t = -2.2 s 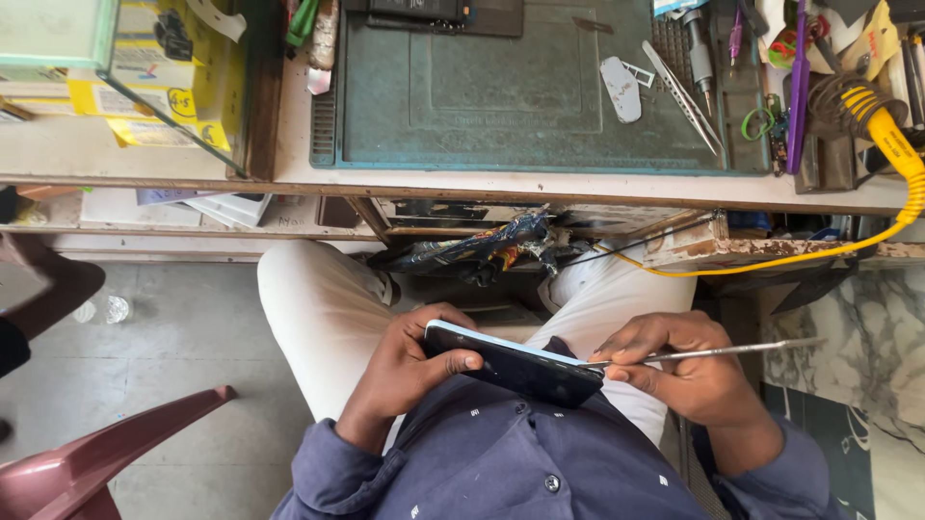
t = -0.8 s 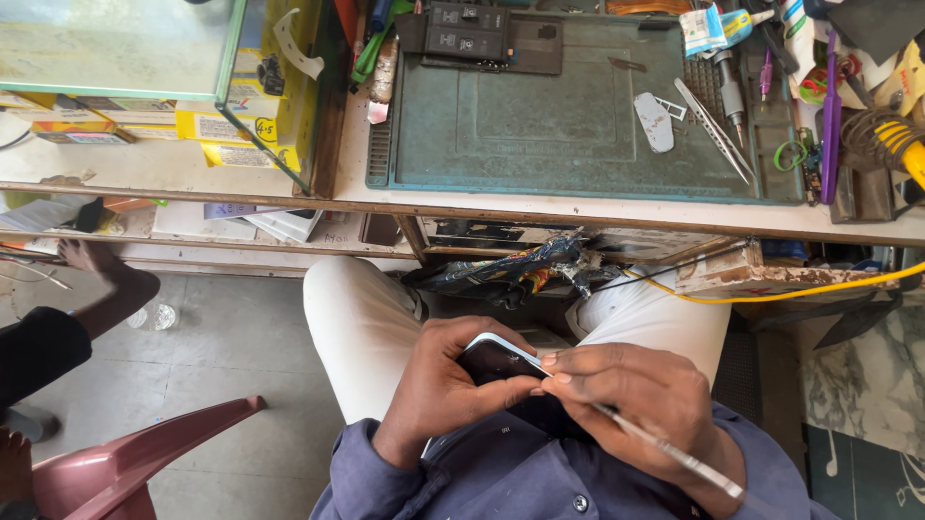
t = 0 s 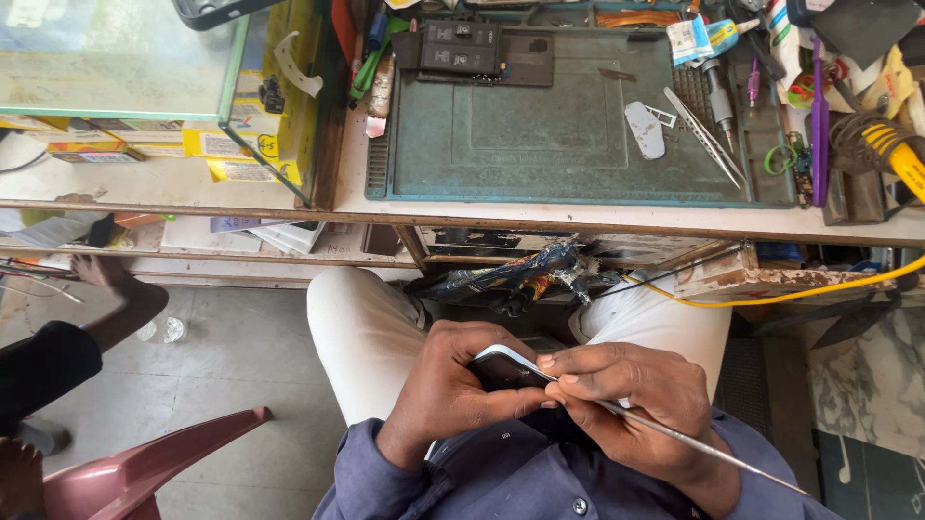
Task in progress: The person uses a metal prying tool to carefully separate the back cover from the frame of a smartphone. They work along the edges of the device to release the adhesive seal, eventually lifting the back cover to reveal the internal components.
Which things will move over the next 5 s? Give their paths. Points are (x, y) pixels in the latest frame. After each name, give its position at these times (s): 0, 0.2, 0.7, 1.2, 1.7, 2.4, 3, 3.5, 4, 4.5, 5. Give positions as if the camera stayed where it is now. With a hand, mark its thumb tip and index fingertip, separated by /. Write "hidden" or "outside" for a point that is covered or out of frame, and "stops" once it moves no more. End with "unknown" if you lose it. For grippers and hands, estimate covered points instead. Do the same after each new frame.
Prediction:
smartphone body with black screen: (506, 378) (510, 381) (524, 384) (580, 413) (563, 398) (597, 408) (599, 402) (623, 425) (614, 406) (570, 381) (561, 357)
light blue phone back cover: (510, 370) (515, 372) (528, 376) (586, 405) (570, 390) (603, 401) (605, 395) (632, 419) (624, 400) (578, 374) (569, 355)
thin metal prying tool: (682, 438) (687, 436) (661, 452) (713, 363) (654, 461) (749, 409) (668, 468) (779, 367) (762, 402) (681, 431) (656, 439)
left hand: (544, 401)/(534, 369) (550, 405)/(538, 369) (557, 401)/(539, 367) (580, 421)/(553, 384) (586, 411)/(569, 368) (602, 399)/(573, 374) (625, 401)/(591, 373) (639, 422)/(600, 387) (632, 396)/(592, 361) (551, 362)/(537, 336) (575, 357)/(507, 262)
right hand: (559, 393)/(572, 380) (563, 395)/(579, 386) (553, 395)/(575, 388) (593, 380)/(605, 373) (598, 404)/(615, 398) (626, 397)/(640, 387) (629, 393)/(634, 384) (644, 383)/(667, 372) (671, 373)/(666, 356) (624, 449)/(559, 389) (595, 445)/(562, 373)

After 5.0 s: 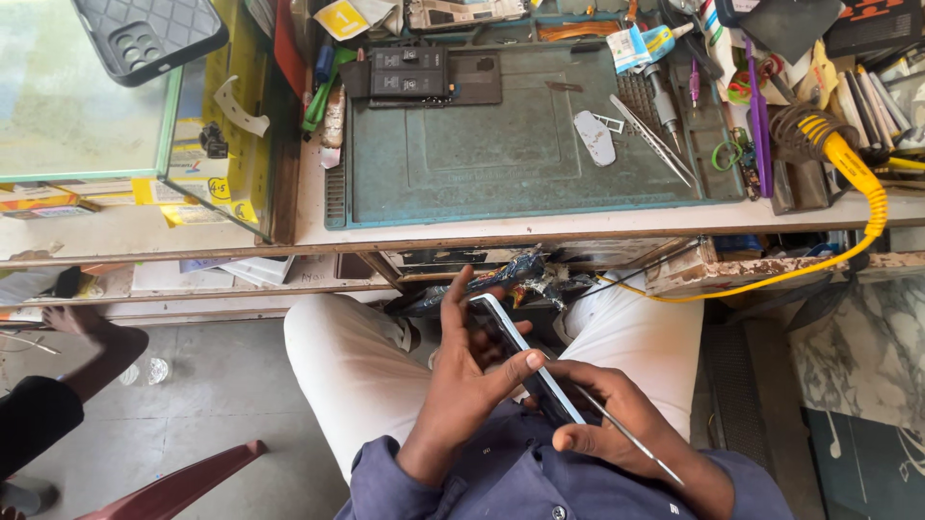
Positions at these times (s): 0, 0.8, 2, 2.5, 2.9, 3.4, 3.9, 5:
smartphone body with black screen: (526, 361) (520, 366) (543, 391) (556, 397) (563, 400) (563, 403) (565, 407) (540, 422)
light blue phone back cover: (533, 358) (525, 362) (554, 377) (565, 384) (573, 387) (570, 389) (570, 394) (539, 407)
thin metal prying tool: (624, 430) (630, 439) (648, 458) (703, 426) (699, 463) (685, 450) (678, 444) hidden
left hand: (536, 360)/(464, 272) (543, 399)/(475, 270) (537, 428)/(516, 330) (540, 433)/(532, 328) (546, 436)/(539, 351) (551, 435)/(544, 356) (550, 448)/(546, 362) (552, 428)/(563, 410)
right hand: (564, 445)/(532, 374) (569, 444)/(537, 375) (580, 405)/(594, 396) (601, 391)/(606, 380) (618, 418)/(626, 406) (588, 396)/(605, 386) (605, 407)/(606, 389) (698, 468)/(704, 453)

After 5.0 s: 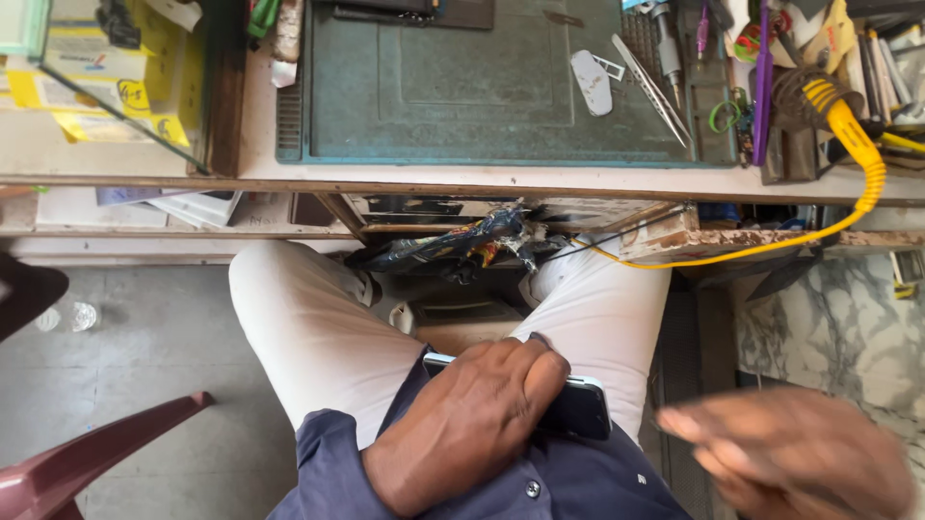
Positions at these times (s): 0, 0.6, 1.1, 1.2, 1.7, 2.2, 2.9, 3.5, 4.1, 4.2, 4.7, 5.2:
smartphone body with black screen: (520, 394) (518, 393) (519, 393) (520, 394) (517, 395) (523, 400) (528, 332) (533, 345) (489, 329) (492, 334) (480, 351) (513, 375)
light blue phone back cover: (520, 378) (518, 378) (519, 379) (520, 379) (517, 383) (524, 389) (538, 329) (542, 341) (498, 322) (501, 327) (488, 344) (525, 367)
thin metal prying tool: hidden (733, 449) (736, 452) (734, 452) (710, 467) (739, 425) (657, 386) (644, 386) (588, 418) (590, 421) (584, 424) (694, 376)
left hand: (533, 402)/(546, 383) (544, 399)/(547, 385) (551, 399)/(552, 385) (548, 400)/(549, 386) (548, 398)/(551, 383) (543, 405)/(554, 384) (525, 392)/(525, 279) (532, 409)/(525, 295) (540, 421)/(396, 247) (544, 434)/(403, 245) (428, 273)/(442, 250) (477, 277)/(490, 272)
right hand: (683, 449)/(694, 435) (632, 429)/(634, 413) (629, 429)/(629, 410) (630, 430)/(629, 409) (620, 422)/(616, 396) (627, 415)/(633, 395) (604, 367)/(579, 312) (586, 376)/(568, 307) (534, 423)/(532, 335) (531, 438)/(532, 341) (530, 446)/(511, 358) (609, 354)/(577, 308)

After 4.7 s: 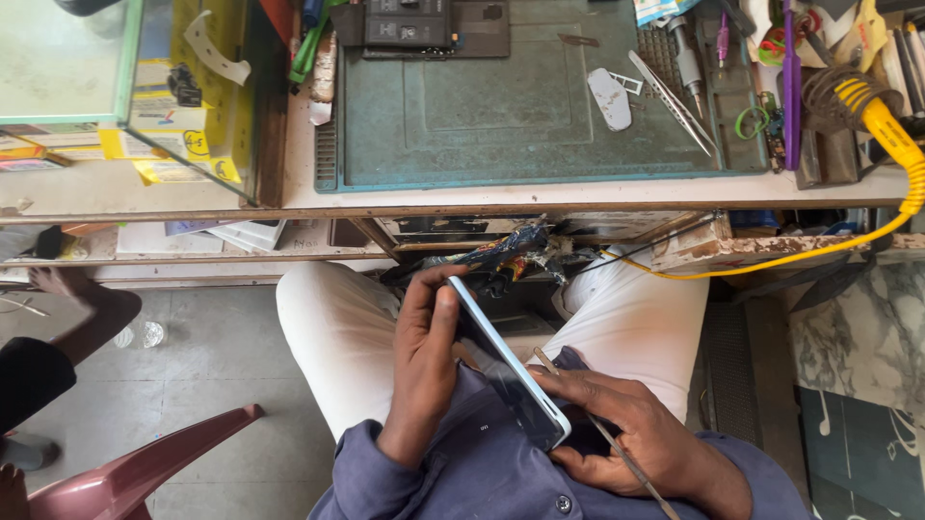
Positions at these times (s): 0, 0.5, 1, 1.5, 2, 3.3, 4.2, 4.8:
smartphone body with black screen: (503, 364) (534, 387) (562, 397) (557, 400) (559, 406) (510, 375) (558, 326) (510, 133)
light blue phone back cover: (510, 357) (546, 379) (571, 390) (569, 393) (573, 400) (520, 365) (564, 319) (508, 128)
thin metal prying tool: (607, 436) (715, 388) (700, 395) (715, 437) (700, 467) hidden hidden hidden
left hand: (452, 289)/(465, 267) (497, 293)/(510, 288) (532, 304)/(537, 288) (531, 311)/(530, 300) (537, 321)/(540, 310) (470, 304)/(479, 300) (500, 251)/(517, 240) (465, 213)/(519, 201)
right hand: (554, 457)/(533, 370) (627, 366)/(595, 321) (589, 376)/(579, 357) (590, 389)/(589, 374) (596, 417)/(603, 403) (765, 121)/(775, 66) (530, 367)/(547, 254) (519, 196)/(539, 78)

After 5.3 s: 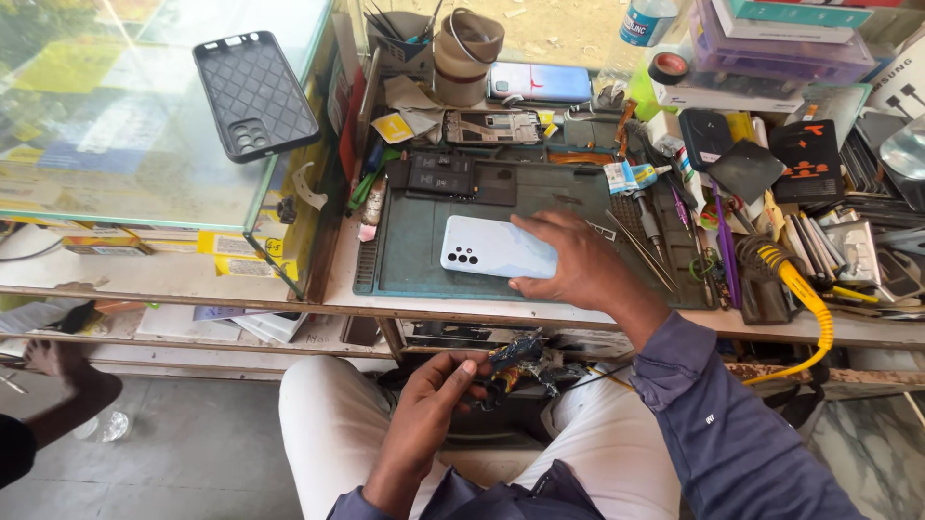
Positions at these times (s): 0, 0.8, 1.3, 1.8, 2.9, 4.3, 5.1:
smartphone body with black screen: (503, 251) (502, 253) (502, 253) (502, 253) (510, 257) (502, 250) (527, 264)
light blue phone back cover: (503, 248) (507, 243) (502, 242) (494, 289) (502, 309) (452, 278) (470, 279)
left hand: (468, 364)/(485, 359) (488, 394)/(498, 392) (492, 397)/(501, 394) (470, 353)/(474, 323) (480, 333)/(496, 349) (431, 278)/(441, 295) (440, 258)/(450, 283)
right hand: (516, 289)/(517, 220) (518, 271)/(514, 219) (517, 292)/(502, 224) (538, 321)/(515, 313) (541, 272)/(541, 252) (531, 298)/(530, 261) (550, 323)/(570, 289)

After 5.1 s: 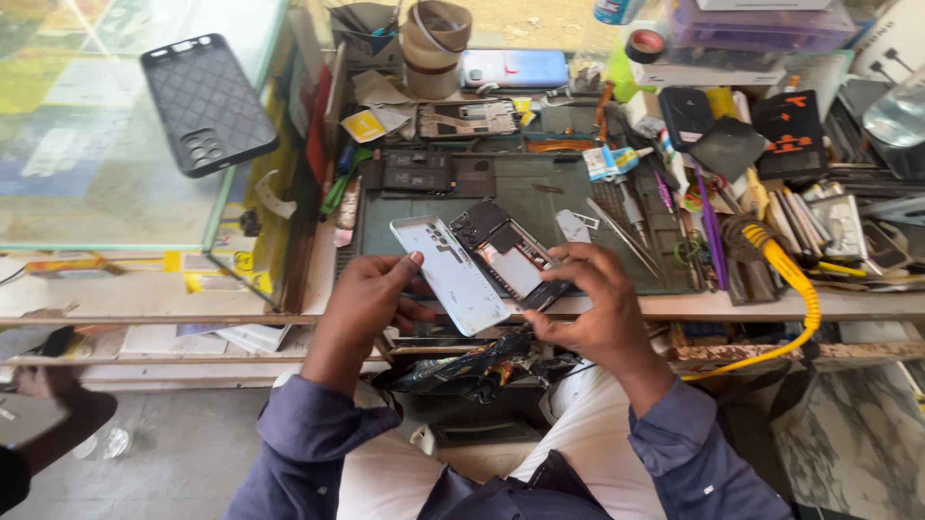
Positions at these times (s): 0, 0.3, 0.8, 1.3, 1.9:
smartphone body with black screen: (507, 256) (522, 260) stops
gray precision screwdriver: (634, 209) (634, 209) (634, 209) (634, 209) (659, 197)
left hand: (416, 255)/(430, 279) (424, 249)/(426, 276) (420, 246)/(414, 237) (423, 252)/(415, 250) (416, 256)/(408, 254)
right hand: (531, 316)/(550, 281) (517, 324)/(548, 287) (546, 307)/(559, 289) (685, 218)/(685, 205) (652, 211)/(665, 174)

